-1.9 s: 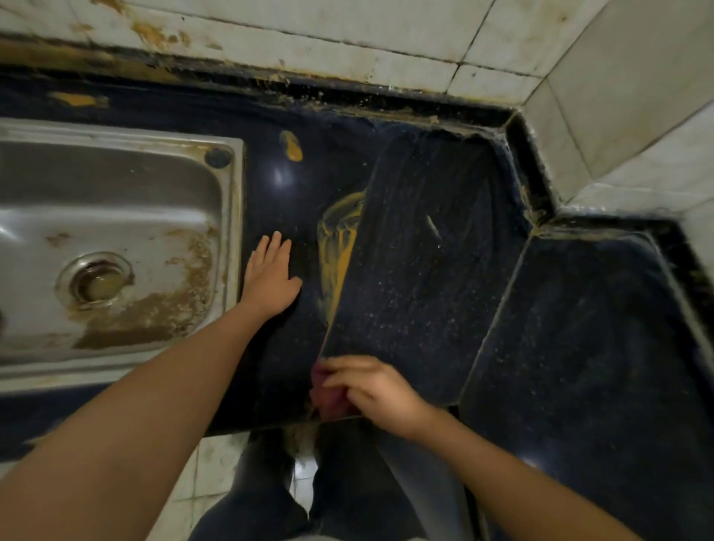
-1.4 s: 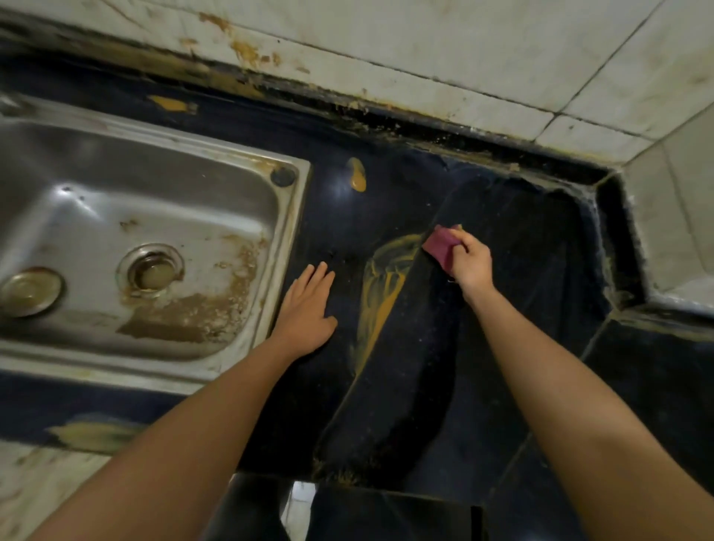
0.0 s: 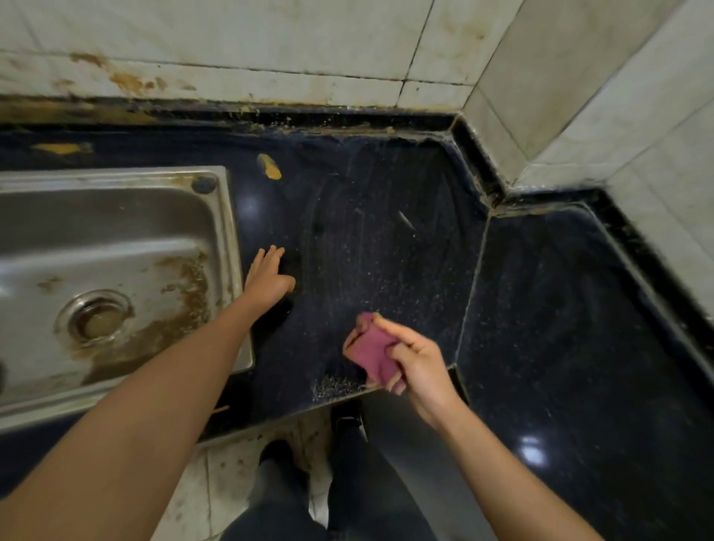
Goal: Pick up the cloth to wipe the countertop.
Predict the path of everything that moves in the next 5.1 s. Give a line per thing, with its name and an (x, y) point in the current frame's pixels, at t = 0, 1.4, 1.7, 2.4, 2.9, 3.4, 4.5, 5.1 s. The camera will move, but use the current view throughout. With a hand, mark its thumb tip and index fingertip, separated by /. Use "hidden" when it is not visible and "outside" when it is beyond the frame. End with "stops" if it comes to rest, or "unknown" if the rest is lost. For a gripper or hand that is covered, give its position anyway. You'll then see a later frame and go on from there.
pink cloth with yellow trim: (374, 351) (401, 323) (386, 322) (450, 237) (403, 204) (389, 342) (425, 296) (445, 294)
left hand: (287, 285)/(280, 247) (293, 287)/(283, 250) (295, 289)/(283, 251) (296, 292)/(283, 250) (296, 294)/(281, 251) (300, 287)/(281, 250) (305, 284)/(280, 249) (311, 286)/(284, 250)
right hand: (386, 350)/(368, 325) (446, 308)/(426, 300) (393, 304)/(393, 280) (443, 231)/(467, 224) (400, 205)/(402, 185) (389, 340)/(380, 337) (425, 292)/(412, 288) (457, 280)/(443, 277)

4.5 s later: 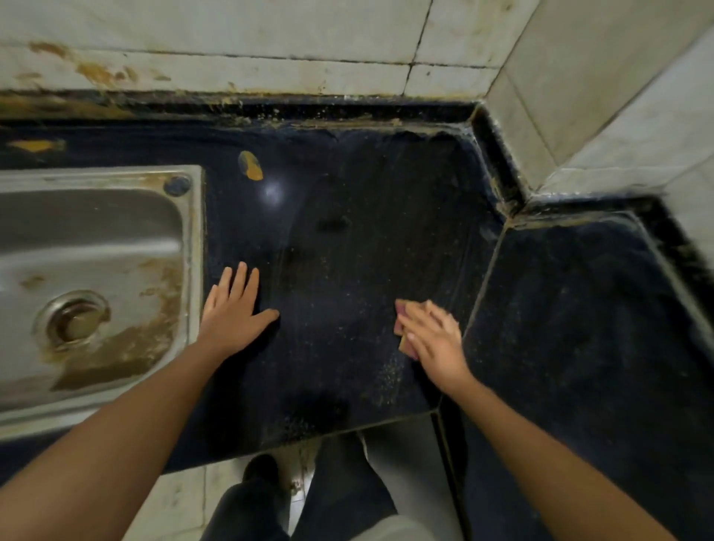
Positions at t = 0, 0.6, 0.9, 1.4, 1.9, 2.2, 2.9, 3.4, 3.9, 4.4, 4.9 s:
pink cloth with yellow trim: (411, 327) (424, 335) (503, 226) (464, 267) (307, 440) (262, 442) (181, 392) (360, 206) (323, 152) (242, 151) (239, 273)
left hand: (274, 304)/(250, 263) (279, 307)/(254, 264) (276, 310)/(250, 265) (276, 305)/(251, 264) (253, 358)/(243, 308) (232, 362)/(222, 311) (150, 359)/(125, 313) (225, 308)/(203, 273) (240, 295)/(221, 279) (239, 297)/(218, 276) (211, 293)/(204, 263)
right hand: (408, 323)/(399, 314) (439, 320)/(424, 314) (510, 217)/(500, 213) (472, 262)/(458, 255) (303, 437)/(298, 414) (271, 428)/(257, 410) (185, 379)/(186, 365) (368, 191)/(356, 186) (325, 131)/(322, 132) (241, 137)/(233, 142) (232, 265)/(229, 271)

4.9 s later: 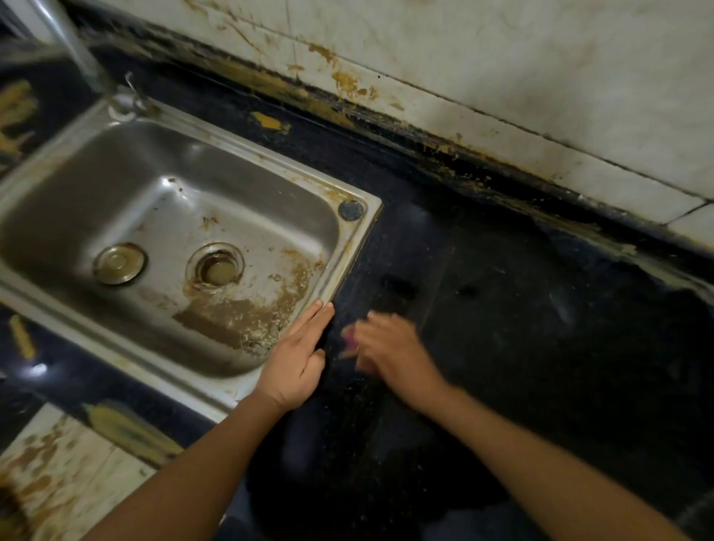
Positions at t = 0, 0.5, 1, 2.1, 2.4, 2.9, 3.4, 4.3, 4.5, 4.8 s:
pink cloth with yellow trim: (355, 342) (428, 283) (418, 285) outside outside (319, 532) outside (389, 497) (396, 493) (395, 518)
left hand: (319, 349)/(330, 304) (318, 347)/(331, 296) (311, 361)/(317, 313) (182, 528)/(206, 444) outside/(255, 465) (261, 444)/(277, 420) outside (315, 463)/(326, 427) (351, 458)/(359, 427) (380, 461)/(363, 468)
right hand: (353, 337)/(347, 330) (446, 275)/(437, 262) (420, 288)/(419, 274) outside outside outside/(427, 507) outside (463, 534)/(508, 534) (444, 495)/(455, 482) (450, 524)/outside

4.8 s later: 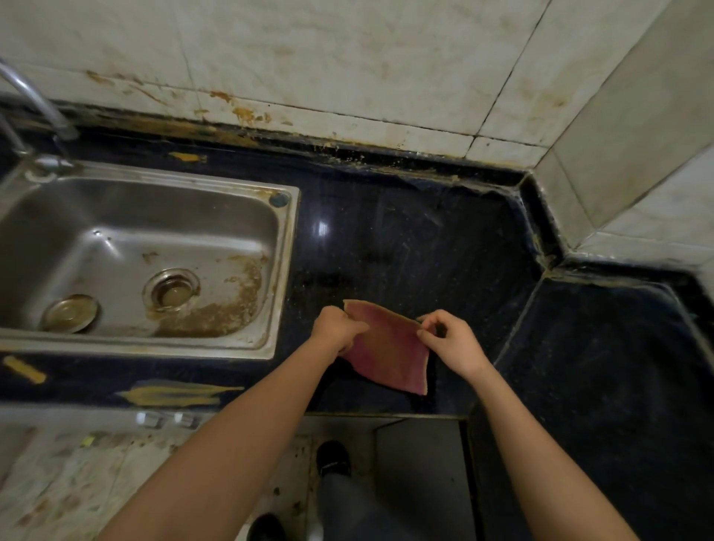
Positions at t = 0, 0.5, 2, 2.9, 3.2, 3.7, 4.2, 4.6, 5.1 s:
pink cloth with yellow trim: (387, 347) (397, 324) (407, 201) (363, 371) (345, 406) (458, 350) (419, 373) (377, 380) (205, 394)
left hand: (365, 324)/(357, 328) (355, 277)/(358, 280) (291, 297)/(273, 303) (224, 338)/(217, 321) (189, 355)/(186, 335) (188, 381)/(181, 361) (146, 412)/(139, 396) (84, 407)/(76, 390) outside
right hand: (418, 333)/(421, 334) (463, 275)/(476, 273) (372, 194)/(393, 181) (316, 374)/(345, 374) (306, 395)/(324, 412) (453, 335)/(462, 332) (380, 366)/(410, 344) (338, 375)/(370, 354) (157, 391)/(212, 360)

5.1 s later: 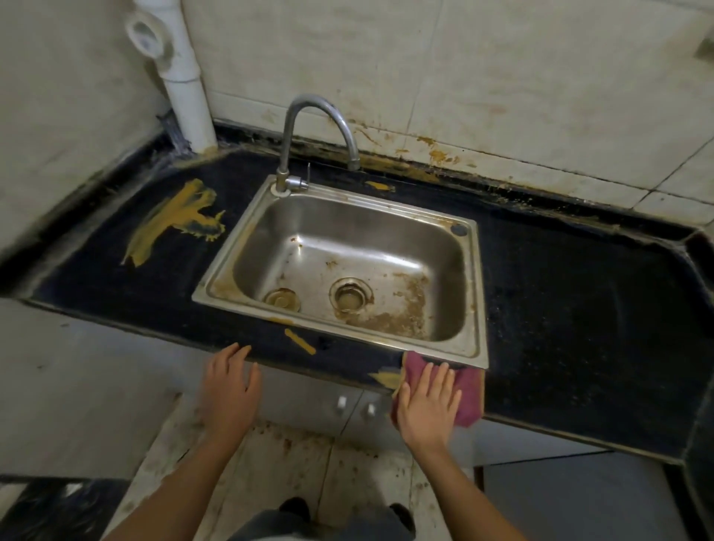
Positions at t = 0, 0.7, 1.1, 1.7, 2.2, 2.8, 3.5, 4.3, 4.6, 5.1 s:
pink cloth with yellow trim: (441, 389) (331, 379) (491, 382) (426, 384) (315, 357) (183, 323) (399, 369) (452, 190) (449, 194) (413, 195)
left hand: (250, 366)/(244, 351) (208, 386)/(202, 374) (260, 402)/(253, 386) (195, 377)/(187, 360) (113, 313)/(110, 299) (82, 311)/(82, 300) (231, 300)/(236, 286) (263, 223)/(246, 205) (258, 229)/(240, 213) (254, 237)/(238, 217)
right hand: (409, 378)/(433, 361) (320, 368)/(320, 358) (501, 371)/(486, 375) (385, 367)/(405, 363) (272, 336)/(299, 346) (132, 331)/(164, 328) (383, 356)/(406, 355) (441, 181)/(450, 181) (434, 188)/(449, 185) (388, 186)/(404, 184)

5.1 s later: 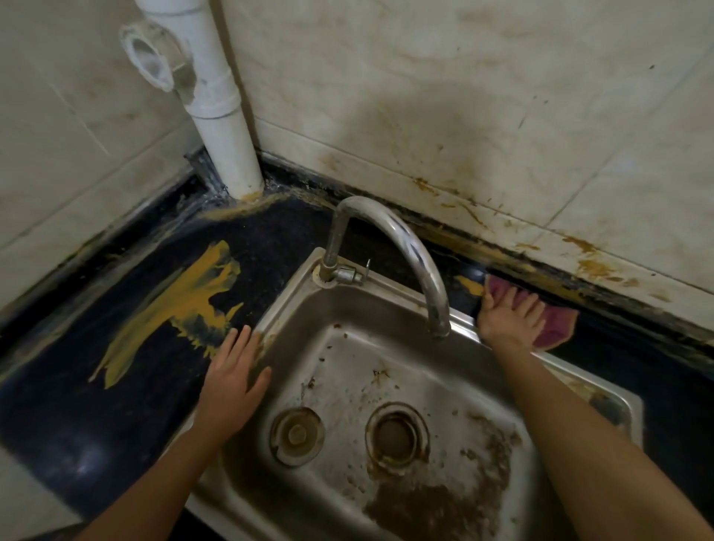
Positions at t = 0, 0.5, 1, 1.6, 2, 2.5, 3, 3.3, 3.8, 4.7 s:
pink cloth with yellow trim: (531, 315) (367, 248) (462, 274) (646, 363) (455, 398) (366, 415) (479, 286) (478, 309) (544, 364) (244, 271)
left hand: (270, 361)/(256, 323) (276, 364)/(254, 322) (249, 365)/(237, 332) (274, 392)/(265, 357) (225, 401)/(219, 367) (144, 408)/(152, 366) (228, 411)/(235, 384) (232, 397)/(229, 381) (200, 411)/(206, 384) (65, 383)/(85, 367)
right hand: (492, 292)/(518, 287) (356, 257)/(363, 233) (426, 287)/(431, 256) (651, 367)/(650, 347) (454, 399)/(459, 373) (370, 407)/(382, 384) (476, 295)/(503, 269) (461, 316)/(470, 298) (550, 373)/(563, 358) (240, 272)/(269, 247)

